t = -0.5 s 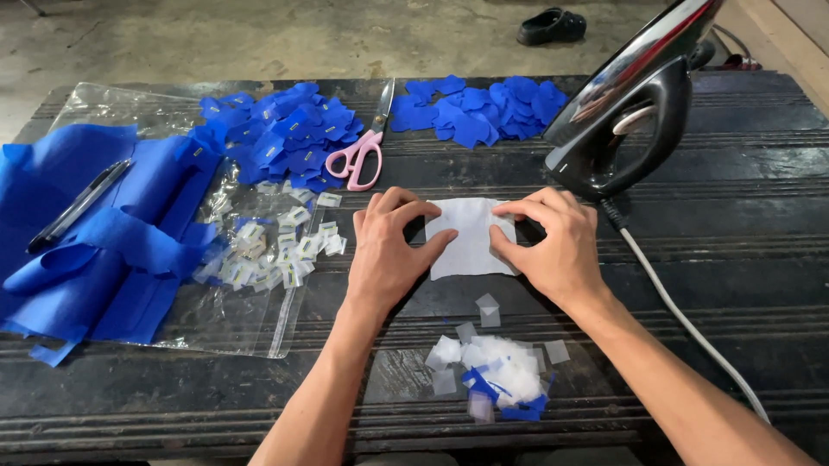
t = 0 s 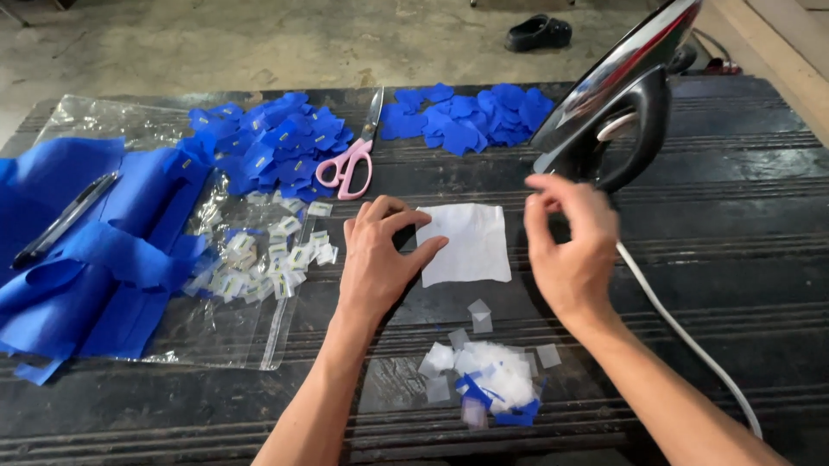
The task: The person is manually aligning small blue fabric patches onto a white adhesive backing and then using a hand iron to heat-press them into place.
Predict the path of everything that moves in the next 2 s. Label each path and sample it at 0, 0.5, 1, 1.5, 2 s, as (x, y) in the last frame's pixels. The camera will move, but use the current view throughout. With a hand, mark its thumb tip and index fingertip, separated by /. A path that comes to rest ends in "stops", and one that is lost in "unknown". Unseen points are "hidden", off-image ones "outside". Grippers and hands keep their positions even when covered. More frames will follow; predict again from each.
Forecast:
black and red clothes iron: (617, 104) (618, 106) (569, 108) (569, 204) (559, 231)
right hand: (535, 196)/(525, 183) (620, 146)/(662, 130) (583, 103)/(607, 94) (546, 171)/(568, 154) (542, 217)/(557, 195)

